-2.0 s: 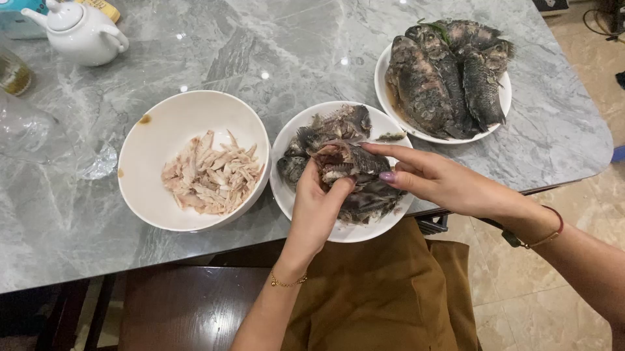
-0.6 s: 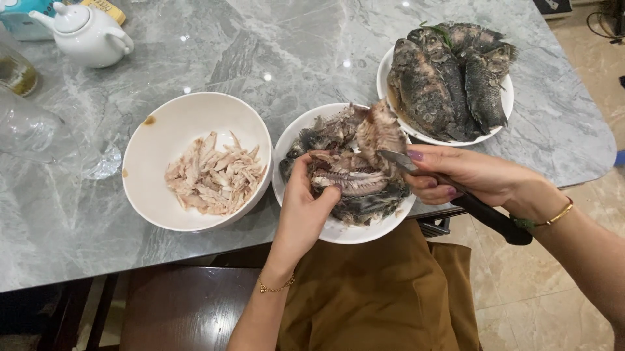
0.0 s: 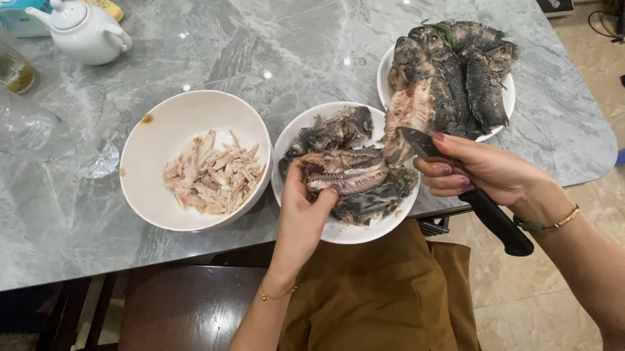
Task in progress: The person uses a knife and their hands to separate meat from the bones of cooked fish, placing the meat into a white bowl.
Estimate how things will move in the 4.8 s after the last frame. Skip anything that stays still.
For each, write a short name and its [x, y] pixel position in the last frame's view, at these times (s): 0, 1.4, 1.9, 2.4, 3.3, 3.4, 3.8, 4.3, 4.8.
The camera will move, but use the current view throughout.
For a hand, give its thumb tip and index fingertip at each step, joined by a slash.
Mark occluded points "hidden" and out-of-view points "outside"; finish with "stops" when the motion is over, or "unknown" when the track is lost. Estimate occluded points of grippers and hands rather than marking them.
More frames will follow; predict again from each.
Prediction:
black-handled knife: [469, 192] [458, 203] [423, 194] [370, 186] [403, 189] [402, 197] [429, 231] [441, 231] [443, 235]
fish fillet with skin: [408, 117] [361, 157] [358, 162] [325, 183] [333, 181] [339, 179] [349, 183] [355, 188] [360, 194]
opened fish carcass: [346, 173] [359, 200] hidden hidden hidden hidden hidden hidden hidden
left hand: [333, 189]/[324, 156] [348, 159]/[350, 146] [353, 175]/[347, 155] [323, 204]/[311, 179] [325, 196]/[321, 171] [330, 195]/[327, 169] [342, 196]/[340, 171] [347, 199]/[349, 178] [347, 203]/[351, 185]
right hand: [433, 134]/[450, 167] [409, 173]/[377, 157] [407, 192]/[391, 160] [333, 189]/[327, 161] [379, 180]/[359, 150] [384, 193]/[356, 161] [390, 199]/[365, 173] [407, 185]/[369, 178] [406, 185]/[371, 178]

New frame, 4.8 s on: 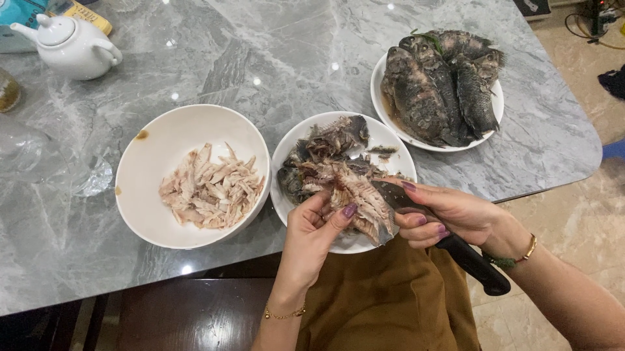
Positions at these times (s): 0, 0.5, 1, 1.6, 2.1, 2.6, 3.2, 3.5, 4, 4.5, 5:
black-handled knife: [444, 237] [444, 238] [442, 241] [446, 244] [437, 248] [432, 245] [426, 242] [426, 242] [420, 242] [422, 240] [421, 235]
left hand: [349, 209]/[352, 191] [344, 199]/[351, 193] [344, 199]/[352, 203] [343, 195]/[352, 195] [339, 193]/[351, 199] [341, 191]/[351, 195] [344, 193]/[352, 197] [343, 193]/[352, 199] [341, 194]/[350, 196] [339, 192]/[349, 193] [335, 194]/[347, 190]
right hand: [407, 189]/[371, 183] [418, 193]/[377, 183] [410, 192]/[376, 186] [418, 195]/[379, 186] [406, 196]/[389, 207] [408, 209]/[394, 180] [394, 217]/[378, 179] [393, 215]/[375, 179] [387, 212]/[370, 175] [389, 202]/[366, 173] [396, 195]/[369, 174]

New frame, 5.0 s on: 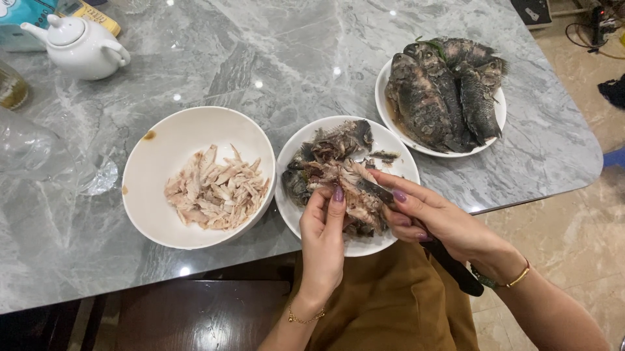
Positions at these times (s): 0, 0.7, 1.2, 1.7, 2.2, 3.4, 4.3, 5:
black-handled knife: [422, 237] [422, 237] [425, 234] [440, 228] [432, 227] [466, 216] [433, 220] [430, 221]
fish fillet with skin: [357, 195] [356, 193] [355, 187] [339, 181] [324, 175] stops
thick strip of fish meat: [361, 175] [365, 176] [372, 159] [400, 144] [377, 166] [377, 181] [360, 168] [360, 169]
left hand: [338, 195]/[349, 192] [334, 193]/[347, 187] [333, 192]/[343, 187] [320, 188]/[319, 185] [340, 186]/[312, 162] [365, 203]/[367, 180] [369, 189]/[367, 173] [368, 187]/[366, 170]
right hand: [398, 197]/[371, 176] [393, 207]/[372, 169] [402, 190]/[380, 165] [426, 178]/[400, 150] [402, 201]/[390, 155] [422, 220]/[428, 154] [398, 214]/[386, 177] [397, 216]/[384, 173]

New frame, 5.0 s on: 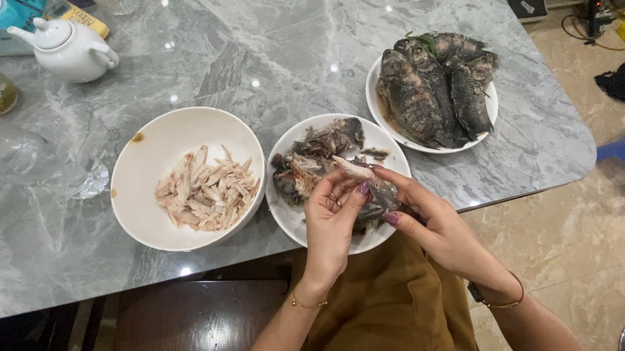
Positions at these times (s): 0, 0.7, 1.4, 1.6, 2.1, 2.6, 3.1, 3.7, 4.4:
black-handled knife: [425, 219] [426, 222] [430, 214] [429, 212] [420, 207] [421, 208] [417, 212] [413, 220] [407, 232]
fish fillet with skin: [307, 175] [307, 175] [307, 175] [307, 175] [307, 175] [309, 182] [324, 176] [337, 175] [341, 182]
thick strip of fish meat: [353, 168] [354, 168] [334, 176] [246, 179] [203, 178] stops
left hand: [362, 186]/[360, 169] [360, 186]/[360, 172] [336, 196]/[334, 175] [258, 203]/[253, 183] [274, 189]/[244, 178] [321, 194]/[279, 190] [328, 193]/[302, 186] [339, 197]/[307, 168] [335, 195]/[295, 165]
right hand: [391, 216]/[379, 171] [392, 214]/[381, 172] [407, 199]/[396, 158] [402, 201]/[393, 155] [397, 199]/[389, 159] [398, 201]/[390, 171] [393, 206]/[374, 164] [384, 213]/[366, 177] [375, 225]/[367, 176]

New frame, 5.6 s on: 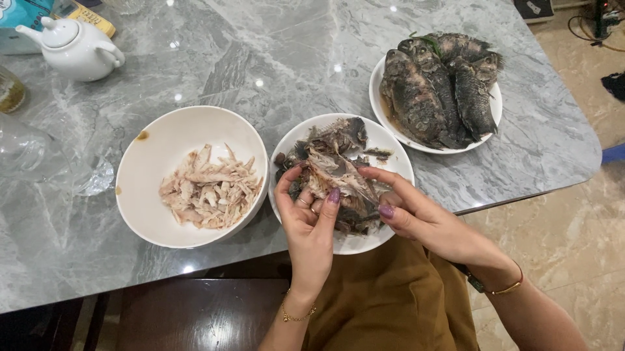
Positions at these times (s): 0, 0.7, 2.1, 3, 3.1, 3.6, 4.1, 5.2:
left hand: [333, 195]/[299, 165] [334, 196]/[299, 167] [341, 200]/[309, 170] [344, 203]/[308, 174] [343, 203]/[308, 175] [343, 203]/[306, 175] [336, 200]/[302, 173] [333, 196]/[300, 168]
right hand: [383, 210]/[363, 174] [381, 209]/[363, 173] [385, 209]/[366, 173] [379, 200]/[366, 170] [380, 196]/[363, 173] [377, 199]/[365, 170] [380, 201]/[367, 170] [387, 193]/[368, 169]

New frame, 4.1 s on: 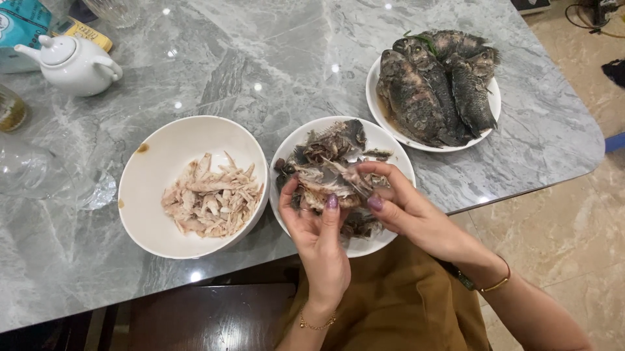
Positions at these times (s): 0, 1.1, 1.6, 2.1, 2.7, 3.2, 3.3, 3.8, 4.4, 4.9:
black-handled knife: [410, 234] [406, 232] [415, 228] [422, 211] [332, 154] [399, 196] [411, 205] [405, 221] stops
fish fillet with skin: [330, 185] [332, 184] [334, 183] [328, 183] [316, 200] [321, 182] [324, 184] [330, 188] stops
thin sliver of fish meat: [344, 172] [360, 171] [363, 155] [340, 146] [220, 181] hidden hidden hidden hidden hidden
right hand: [376, 202]/[361, 172] [382, 193]/[362, 171] [400, 190]/[379, 168] [378, 178]/[355, 148] [242, 192]/[225, 168] [354, 177]/[330, 142] [377, 192]/[355, 155] [377, 214]/[365, 178] [380, 217]/[366, 180] [374, 211]/[362, 178]

